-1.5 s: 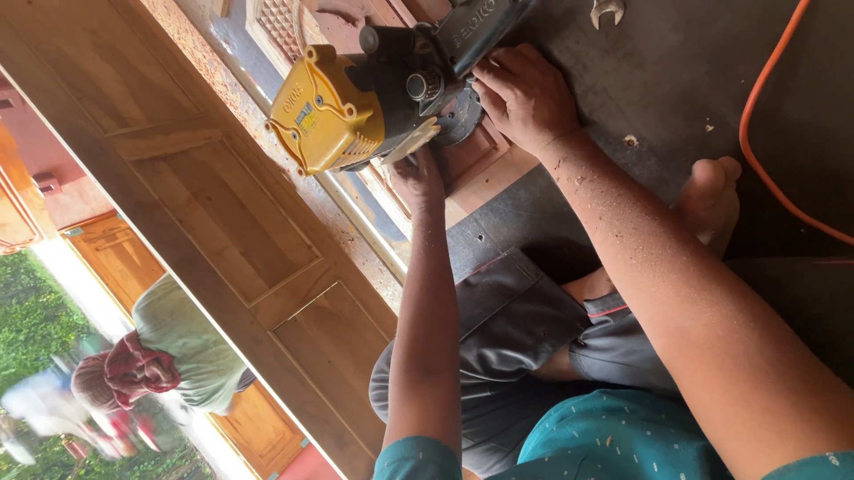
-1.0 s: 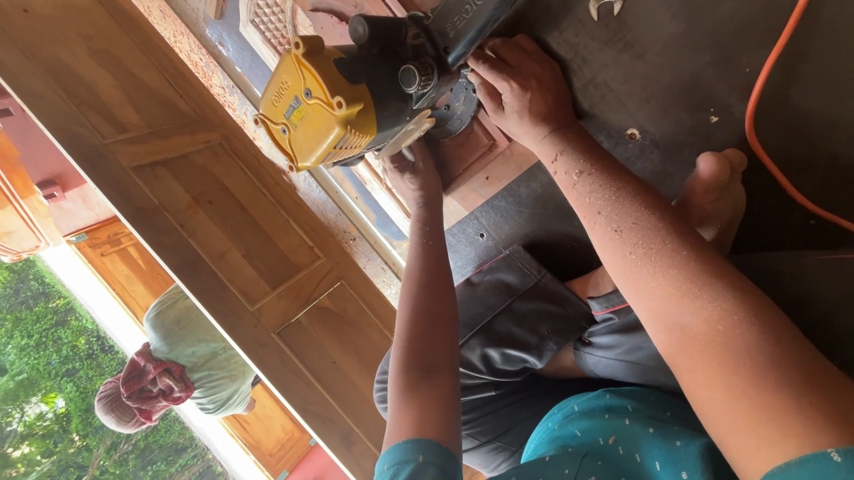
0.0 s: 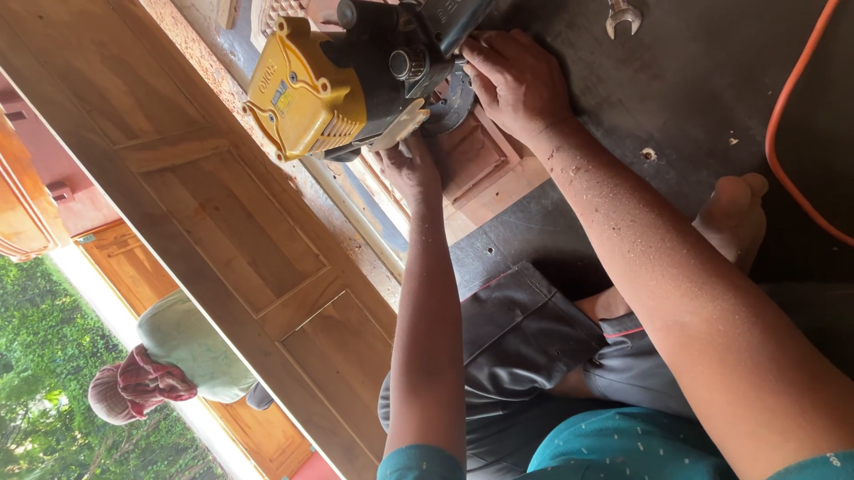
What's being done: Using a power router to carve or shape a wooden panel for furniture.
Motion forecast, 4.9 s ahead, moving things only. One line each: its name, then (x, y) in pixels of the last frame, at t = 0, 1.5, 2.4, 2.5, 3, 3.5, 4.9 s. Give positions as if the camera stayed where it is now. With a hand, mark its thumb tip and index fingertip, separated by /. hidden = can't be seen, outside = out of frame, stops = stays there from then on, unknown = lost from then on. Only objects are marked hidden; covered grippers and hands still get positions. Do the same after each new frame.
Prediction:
yellow and black power router: (367, 77) (376, 64) (384, 79) (387, 78) (383, 87) (386, 87) (393, 96)
left hand: (410, 126)/(391, 120) (407, 122)/(395, 118) (414, 132)/(402, 124) (416, 131)/(405, 124) (418, 133)/(406, 129) (419, 134)/(405, 127) (423, 137)/(409, 133)
right hand: (468, 65)/(462, 44) (470, 67)/(461, 45) (471, 74)/(465, 54) (474, 75)/(465, 52) (476, 74)/(468, 53) (481, 75)/(474, 54) (486, 87)/(478, 61)

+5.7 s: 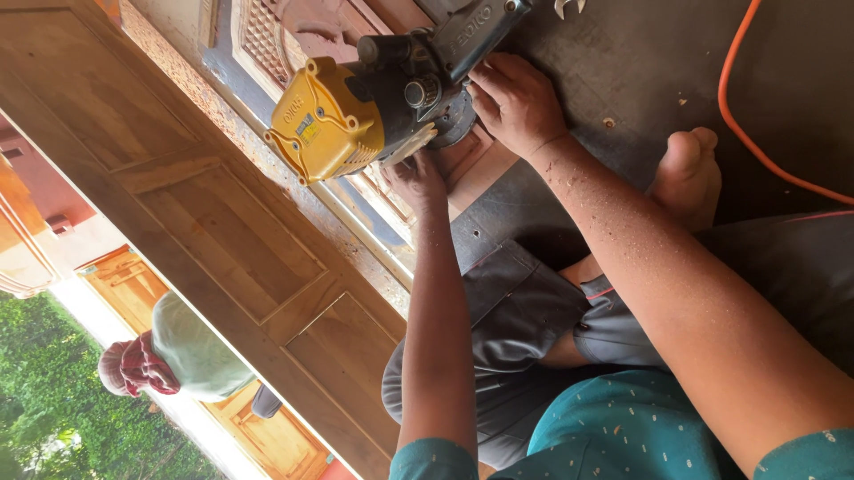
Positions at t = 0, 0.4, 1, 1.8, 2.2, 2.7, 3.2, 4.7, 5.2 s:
yellow and black power router: (383, 103) (381, 103) (379, 93) outside outside outside outside outside outside
left hand: (416, 142)/(399, 137) (416, 142)/(399, 138) (418, 139)/(394, 139) (424, 157)/(407, 150) (419, 164)/(409, 155) (425, 148)/(405, 144) (414, 183)/(409, 173) outside unknown
right hand: (472, 85)/(466, 65) (471, 85)/(467, 63) (466, 80)/(457, 57) (505, 36)/(490, 20) (520, 40)/(515, 18) outside outside outside outside

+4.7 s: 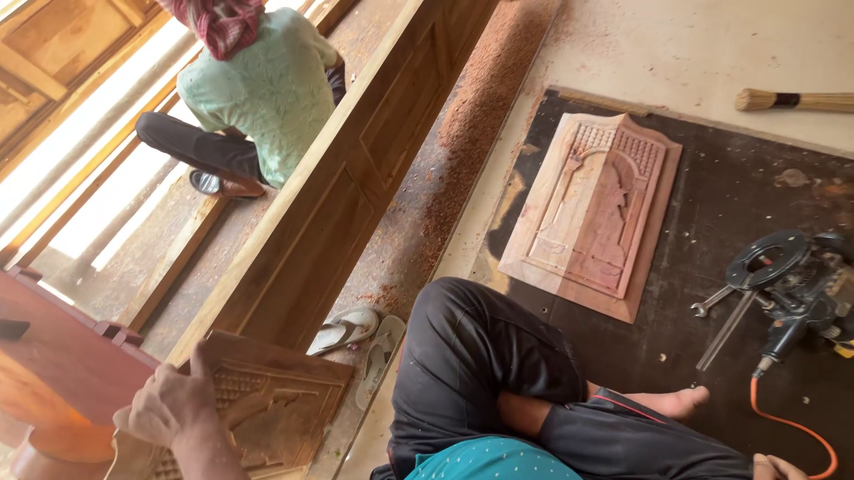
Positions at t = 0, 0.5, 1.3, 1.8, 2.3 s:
brown carved wooden panel with notched edge: (243, 416) (260, 383) (296, 313) (475, 165) (637, 145)
right hand: (764, 457)/(768, 462) (770, 456)/(784, 460) (740, 432)/(749, 414) (558, 288)/(576, 249) (678, 237)/(668, 237)

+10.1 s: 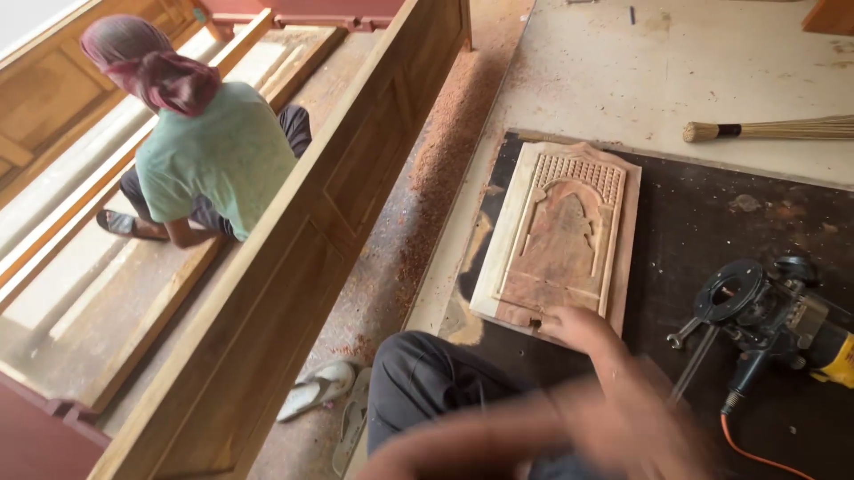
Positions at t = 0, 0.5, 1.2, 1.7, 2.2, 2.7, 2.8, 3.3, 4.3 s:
brown carved wooden panel with notched edge: (560, 237) (560, 237) (560, 237) (560, 237) (571, 223) (601, 209) (592, 196) (577, 210) (582, 205)
left hand: (554, 325)/(547, 313) (651, 396)/(668, 364) (511, 342)/(518, 318) (504, 320)/(500, 302) (489, 310)/(484, 296) (508, 288)/(494, 282) (501, 276)/(487, 266) (492, 305)/(487, 293) (503, 293)/(491, 253)
right hand: (552, 320)/(557, 320) (559, 289)/(558, 278) (629, 316)/(633, 309) (712, 351)/(720, 314) (603, 342)/(606, 320) (650, 286)/(646, 282) (675, 261)/(655, 266) (596, 326)/(605, 313) (596, 317)/(619, 279)

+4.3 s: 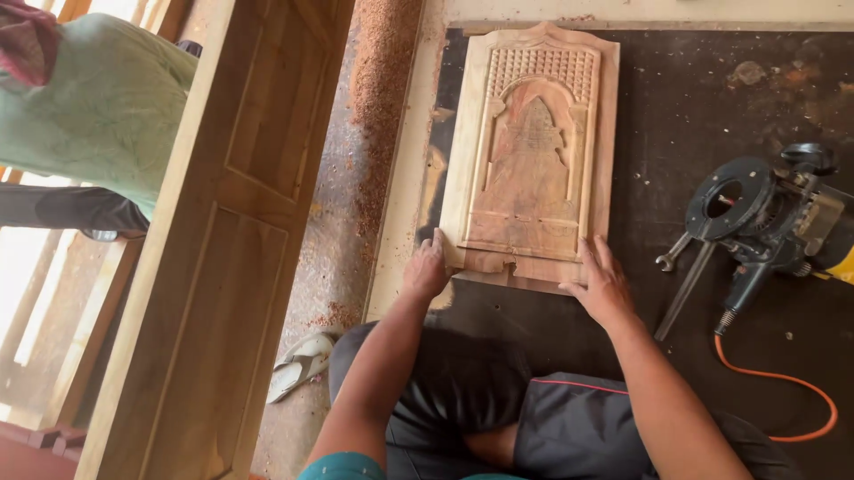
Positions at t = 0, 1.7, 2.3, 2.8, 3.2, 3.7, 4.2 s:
yellow and black power router: (777, 220) (777, 220) (811, 260) (810, 244) (808, 247) (824, 249) (810, 258)
brown carved wooden panel with notched edge: (531, 153) (556, 132) (604, 137) (564, 155) (561, 150) (563, 147) (561, 166)
left hand: (455, 271)/(434, 227) (465, 253)/(444, 214) (465, 256)/(444, 220) (426, 244)/(427, 212) (428, 256)/(416, 218) (422, 255)/(410, 215) (440, 302)/(437, 293)
right hand: (563, 284)/(585, 237) (796, 368)/(806, 357) (721, 340)/(726, 329) (709, 318)/(739, 319) (716, 311)/(724, 309) (726, 308)/(726, 303) (719, 310)/(721, 308)

